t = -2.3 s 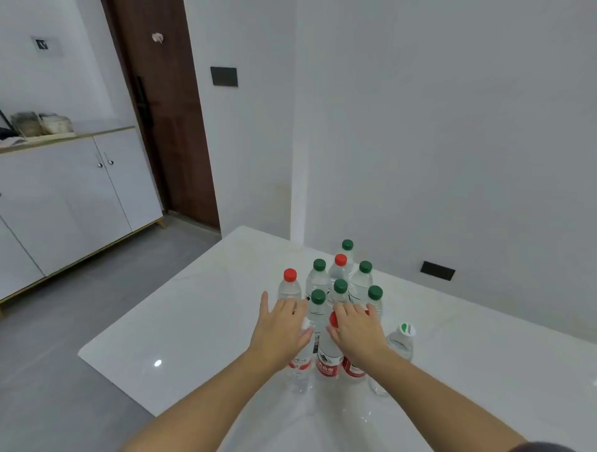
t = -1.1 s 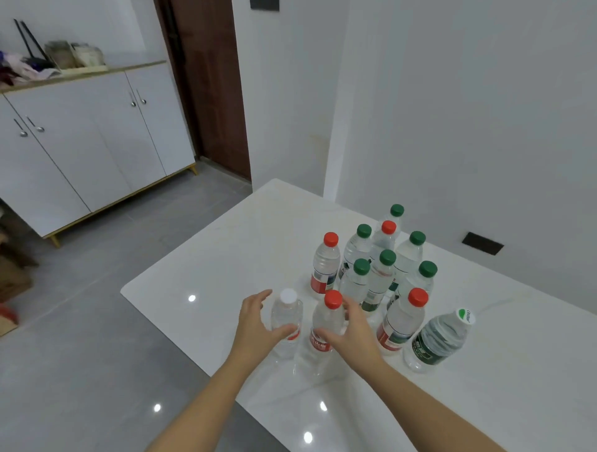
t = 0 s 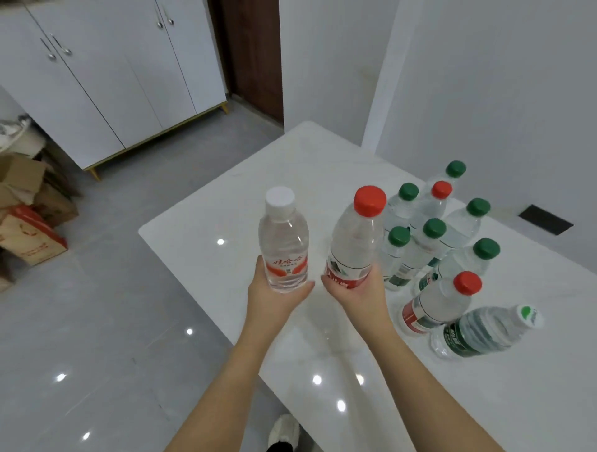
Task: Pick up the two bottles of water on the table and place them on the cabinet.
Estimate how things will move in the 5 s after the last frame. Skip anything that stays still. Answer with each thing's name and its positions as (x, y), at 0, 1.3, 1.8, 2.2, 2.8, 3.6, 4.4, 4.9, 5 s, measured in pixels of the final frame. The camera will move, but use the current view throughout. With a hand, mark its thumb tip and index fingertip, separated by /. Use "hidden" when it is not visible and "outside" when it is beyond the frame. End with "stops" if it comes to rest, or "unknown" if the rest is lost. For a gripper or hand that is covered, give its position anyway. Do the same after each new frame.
white-capped water bottle with red and white label: (284, 247) outside outside outside outside outside outside outside outside
red-capped water bottle: (354, 244) outside outside outside outside outside outside outside outside
left hand: (315, 285)/(288, 257) outside outside outside outside outside outside outside outside
right hand: (323, 280)/(342, 260) outside outside outside outside outside outside outside outside

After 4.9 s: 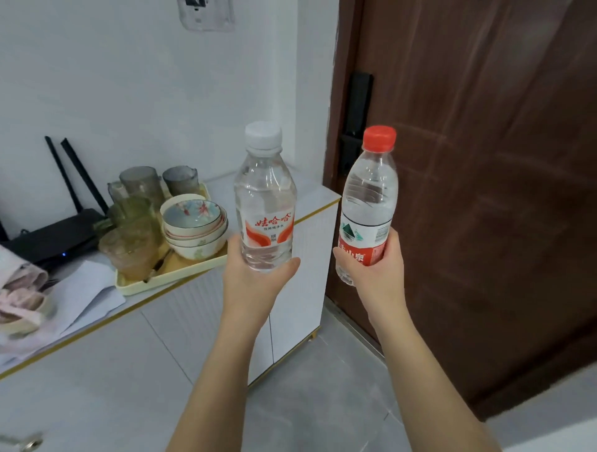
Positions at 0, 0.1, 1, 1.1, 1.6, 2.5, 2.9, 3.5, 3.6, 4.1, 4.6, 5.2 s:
white-capped water bottle with red and white label: (266, 205) (268, 200) (267, 186) (265, 188) (265, 184) (260, 163) (256, 152) (254, 151) (254, 151) (249, 150) (249, 150) hidden
red-capped water bottle: (368, 207) (359, 201) (310, 182) (307, 184) (297, 184) (278, 163) (274, 155) (272, 152) (272, 152) (264, 152) (264, 152) hidden
left hand: (300, 259)/(266, 227) (301, 246)/(269, 219) (301, 192)/(281, 183) (297, 192)/(278, 184) (289, 183)/(270, 175) (281, 167)/(266, 162) (274, 160)/(262, 161) (269, 161)/(257, 160) (269, 160)/(256, 160) (274, 185)/(250, 178) (307, 231)/(280, 233) (373, 350)/(356, 383)
right hand: (333, 252)/(367, 222) (327, 240)/(359, 211) (308, 186)/(318, 168) (304, 186)/(313, 168) (291, 179)/(297, 165) (285, 165)/(294, 158) (283, 159)/(287, 161) (279, 157)/(282, 158) (279, 157)/(282, 158) (278, 183)/(273, 167) (300, 224)/(279, 209) (363, 344)/(330, 354)

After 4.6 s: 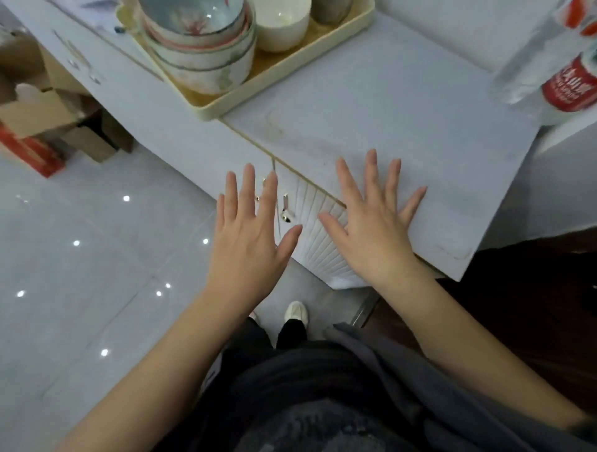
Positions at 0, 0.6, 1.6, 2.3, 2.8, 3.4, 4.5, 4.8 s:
left hand: (298, 222)/(270, 174) (153, 367)/(115, 344) outside outside outside outside unknown
right hand: (321, 207)/(343, 156) (166, 351)/(146, 305) outside outside outside outside outside unknown

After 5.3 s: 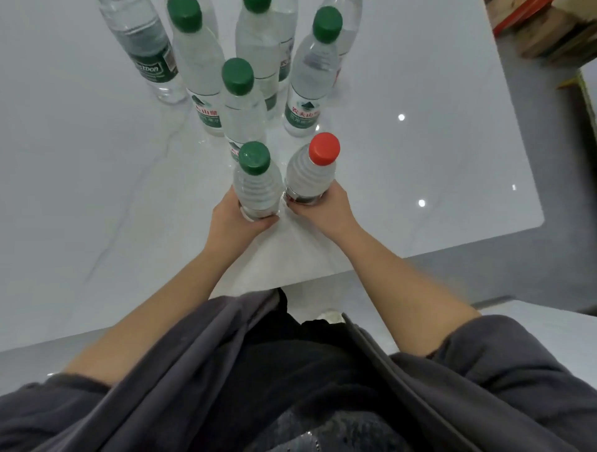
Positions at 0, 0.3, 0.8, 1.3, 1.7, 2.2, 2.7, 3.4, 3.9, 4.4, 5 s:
green-capped water bottle: (257, 185) (313, 209) (487, 325) outside outside hidden hidden hidden hidden outside outside
red-capped water bottle: (311, 171) (384, 242) (568, 410) outside hidden hidden hidden hidden hidden outside outside
left hand: (277, 216)/(257, 190) (335, 251)/(322, 224) (499, 382)/(498, 352) outside outside unknown
right hand: (287, 201)/(303, 176) (348, 257)/(364, 234) (495, 381)/(513, 376) outside outside unknown

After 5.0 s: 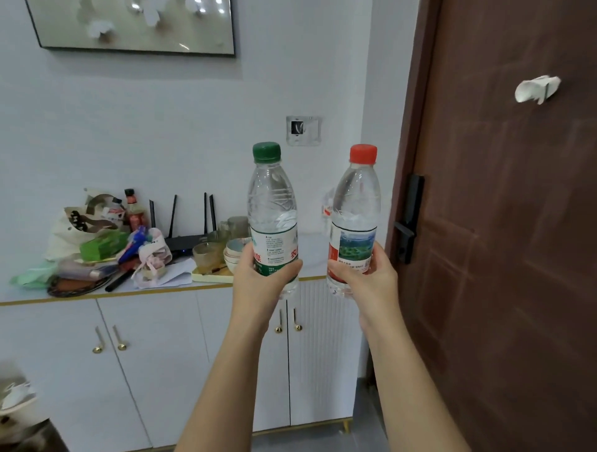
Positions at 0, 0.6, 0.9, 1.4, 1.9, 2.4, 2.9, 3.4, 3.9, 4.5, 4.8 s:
green-capped water bottle: (273, 219) (288, 204) (296, 221) (303, 238) (306, 238) (300, 227) (300, 225) (296, 225) (296, 225) (296, 225) hidden
red-capped water bottle: (354, 221) (347, 202) (336, 220) (333, 236) (330, 234) (318, 224) (316, 222) (312, 222) (312, 222) (312, 222) hidden
left hand: (300, 265)/(280, 241) (315, 220)/(299, 210) (314, 229)/(302, 219) (314, 239)/(305, 232) (314, 242)/(306, 233) (308, 231)/(300, 225) (306, 230)/(298, 222) (307, 233)/(294, 224) (321, 255)/(300, 238) (342, 315)/(310, 307) (342, 357)/(309, 354)
right hand: (328, 264)/(349, 235) (335, 222)/(346, 208) (326, 233)/(336, 220) (322, 242)/(332, 232) (320, 240)/(329, 230) (313, 231)/(322, 228) (314, 228)/(319, 231) (314, 232)/(320, 231) (321, 255)/(323, 241) (336, 305)/(320, 285) (335, 351)/(313, 334)

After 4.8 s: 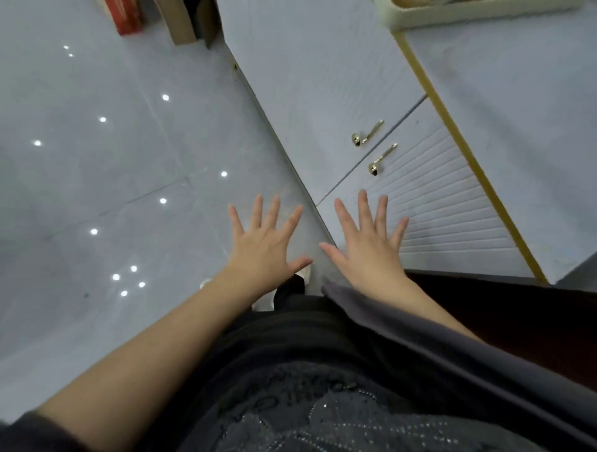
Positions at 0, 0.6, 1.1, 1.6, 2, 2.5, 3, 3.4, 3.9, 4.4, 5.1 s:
left hand: (313, 254)/(299, 201) (122, 294)/(96, 264) outside outside outside outside outside outside outside outside outside
right hand: (321, 240)/(340, 195) (141, 287)/(140, 240) (10, 276)/(0, 235) outside outside outside outside outside outside outside outside

